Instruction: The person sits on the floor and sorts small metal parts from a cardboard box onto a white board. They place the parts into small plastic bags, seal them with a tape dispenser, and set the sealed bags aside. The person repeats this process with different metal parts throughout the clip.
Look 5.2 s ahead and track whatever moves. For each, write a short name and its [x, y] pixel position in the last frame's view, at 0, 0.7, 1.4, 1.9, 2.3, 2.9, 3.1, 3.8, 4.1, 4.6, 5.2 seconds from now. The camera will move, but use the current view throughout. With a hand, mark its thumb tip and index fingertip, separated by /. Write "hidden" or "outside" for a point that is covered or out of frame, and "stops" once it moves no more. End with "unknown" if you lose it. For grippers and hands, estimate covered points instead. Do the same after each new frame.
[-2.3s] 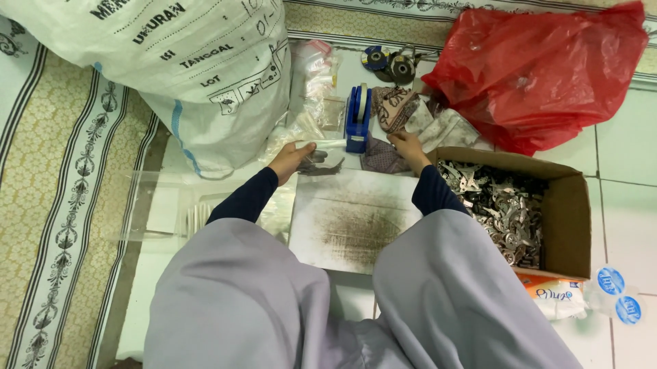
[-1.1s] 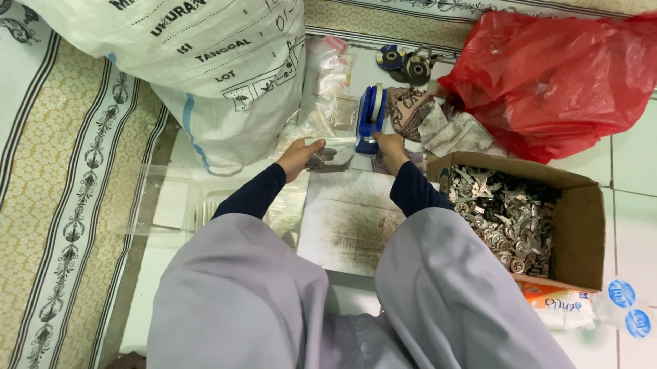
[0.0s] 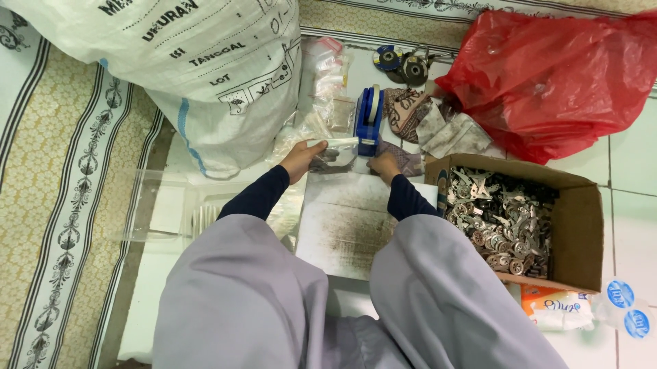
small clear plastic bag of metal parts: [337, 153] [351, 162] [368, 162] [365, 165] [366, 164] [375, 158] [374, 159] [370, 165] [378, 169] [369, 165] [355, 166]
left hand: [322, 142]/[325, 146] [349, 148]/[350, 152] [356, 145]/[361, 149] [358, 153]/[362, 158] [360, 155]/[365, 157] [369, 156]/[378, 149] [364, 154]/[372, 150] [380, 175]/[372, 155] [382, 176]/[377, 148] [380, 177]/[373, 146] [366, 172]/[360, 160]
right hand: [369, 162]/[375, 162] [372, 149]/[374, 130] [409, 141]/[412, 130] [375, 165]/[376, 156] [376, 164]/[376, 156] [381, 162]/[405, 136] [380, 164]/[410, 125] [379, 162]/[379, 164] [395, 146]/[387, 156] [377, 165]/[377, 156] [367, 172]/[367, 152]

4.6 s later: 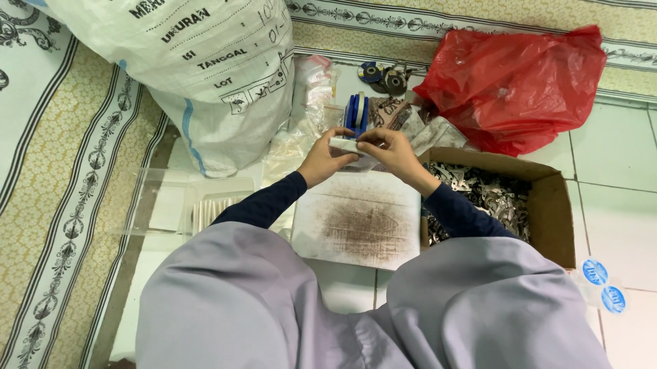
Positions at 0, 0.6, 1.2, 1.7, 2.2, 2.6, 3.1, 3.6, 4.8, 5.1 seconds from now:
small clear plastic bag of metal parts: [351, 150] [340, 150] [272, 166] [225, 193] [225, 188] [230, 183] [230, 190] [232, 190] [230, 198] [230, 198]
left hand: [362, 161]/[355, 134] [349, 156]/[344, 147] [260, 171]/[256, 167] [205, 203]/[201, 201] [204, 191]/[203, 188] [209, 184]/[208, 183] [208, 196]/[208, 193] [208, 197]/[207, 190] [425, 202]/[425, 175] [460, 227]/[466, 200]
right hand: [357, 147]/[358, 140] [350, 152]/[349, 136] [274, 165]/[270, 157] [222, 189]/[219, 186] [228, 184]/[226, 180] [236, 183]/[235, 178] [242, 190]/[241, 186] [244, 190]/[243, 183] [434, 208]/[440, 180] [478, 229]/[485, 202]

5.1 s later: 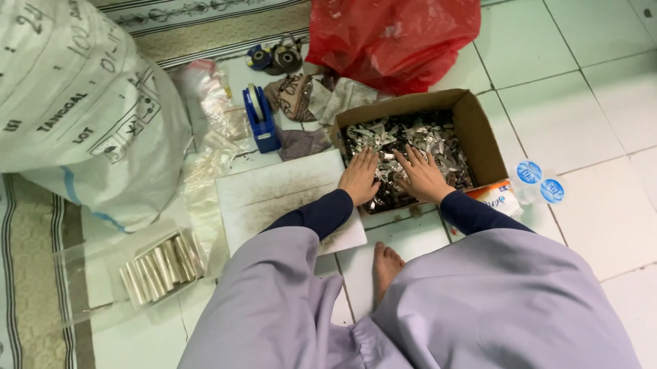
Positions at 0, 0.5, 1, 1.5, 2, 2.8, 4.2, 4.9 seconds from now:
round metal disc: hidden hidden hidden hidden hidden [386, 164] [359, 156] [311, 183]
round metal disc: hidden hidden hidden hidden hidden hidden [364, 156] [316, 183]
round metal disc: hidden hidden hidden hidden hidden hidden [375, 153] [341, 183]
left hand: [381, 183]/[377, 154] [383, 190]/[382, 165] [380, 184]/[379, 169] [390, 192]/[389, 184] [381, 192]/[387, 177] [393, 170]/[389, 160] [357, 152]/[354, 154] [312, 178]/[302, 180]
right hand: [397, 178]/[394, 150] [418, 189]/[418, 175] [407, 185]/[399, 170] [411, 176]/[407, 173] [403, 187]/[398, 175] [402, 181]/[401, 174] [378, 154]/[376, 158] [344, 184]/[345, 179]

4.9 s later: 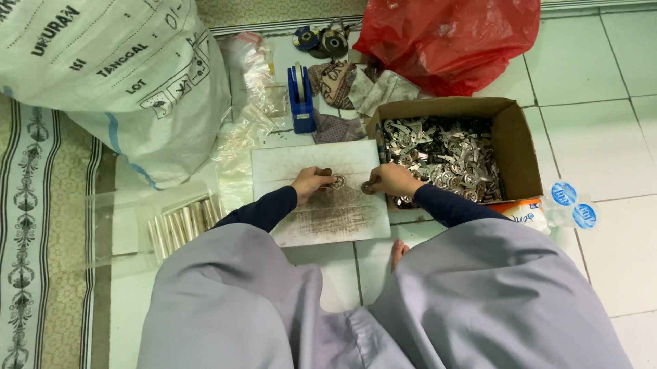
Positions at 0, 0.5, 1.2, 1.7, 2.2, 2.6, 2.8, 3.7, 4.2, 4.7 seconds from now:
round metal disc: [336, 181] [340, 183] [323, 191] hidden hidden hidden [329, 177] stops
round metal disc: [369, 188] [363, 187] [352, 190] [351, 187] [367, 173] stops
left hand: [340, 177]/[329, 178] [350, 178]/[343, 179] [323, 185]/[321, 181] [329, 191]/[328, 185] [344, 175]/[343, 169] [409, 158]/[411, 145] [410, 161]/[412, 150] [407, 160]/[412, 152] [420, 145]/[416, 145] [424, 139]/[418, 138]
right hand: [371, 189]/[372, 183] [351, 183]/[350, 180] [351, 190]/[352, 186] [352, 186]/[352, 179] [364, 169]/[366, 161] [420, 142]/[422, 141] [423, 156]/[423, 153] [417, 174]/[418, 163] [434, 151]/[435, 151] [432, 140]/[431, 141]

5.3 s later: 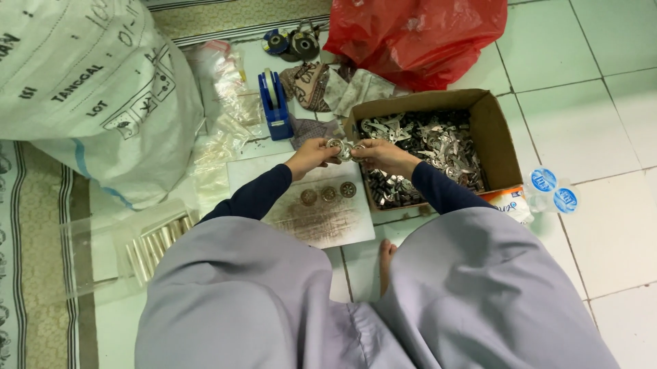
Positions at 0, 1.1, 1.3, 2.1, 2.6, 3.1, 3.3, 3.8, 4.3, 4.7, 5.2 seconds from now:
round metal disc: [335, 148] [302, 167] [297, 168] hidden hidden hidden hidden [299, 167] [299, 170] stops
round metal disc: [345, 152] [321, 156] [321, 156] [317, 161] [310, 163] [319, 168] stops
round metal disc: [355, 150] [326, 156] [326, 157] [324, 163] [333, 159] [334, 157] [338, 156] [336, 161] [339, 163] stops
left hand: [342, 148]/[338, 147] [301, 166]/[298, 163] [297, 167]/[295, 160] [319, 158]/[314, 153] [312, 161]/[310, 161] [322, 178]/[322, 168] [307, 167]/[306, 157] [301, 173]/[301, 161] [361, 140]/[366, 130] [388, 158]/[389, 149] [384, 162]/[385, 156]
right hand: [349, 153]/[352, 155] [327, 152]/[328, 157] [327, 153]/[328, 159] [324, 163]/[324, 162] [334, 158]/[336, 151] [335, 157]/[336, 150] [343, 153]/[342, 147] [342, 156]/[338, 150] [390, 121]/[394, 115] [398, 158]/[396, 149] [391, 167]/[391, 154]

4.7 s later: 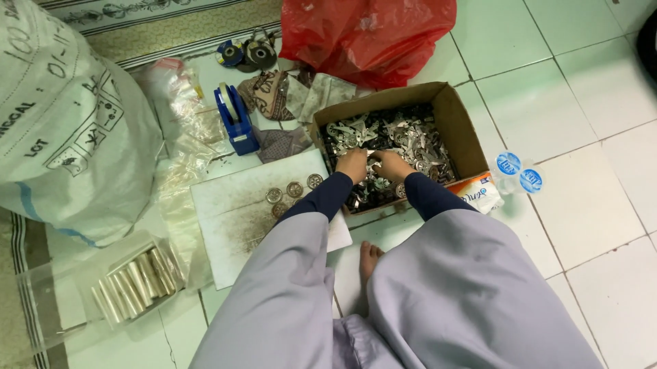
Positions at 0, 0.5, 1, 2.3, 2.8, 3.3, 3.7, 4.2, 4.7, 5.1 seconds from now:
round metal disc: hidden hidden [368, 155] [318, 141] [314, 139] [314, 147] [315, 158] stops
left hand: [363, 166]/[363, 156] [360, 170]/[360, 163] [367, 153]/[364, 152] [311, 144]/[315, 139] [306, 148]/[311, 141] [306, 144]/[305, 141] [310, 156]/[307, 151] [307, 161]/[302, 158] [351, 137]/[349, 129] [369, 148]/[369, 136]
right hand: [373, 165]/[370, 156] [368, 174]/[367, 160] [370, 154]/[371, 155] [324, 138]/[321, 140] [317, 143]/[312, 141] [317, 148]/[319, 149] [318, 159]/[317, 156] [317, 159]/[317, 152] [369, 141]/[372, 138] [372, 163]/[373, 160]

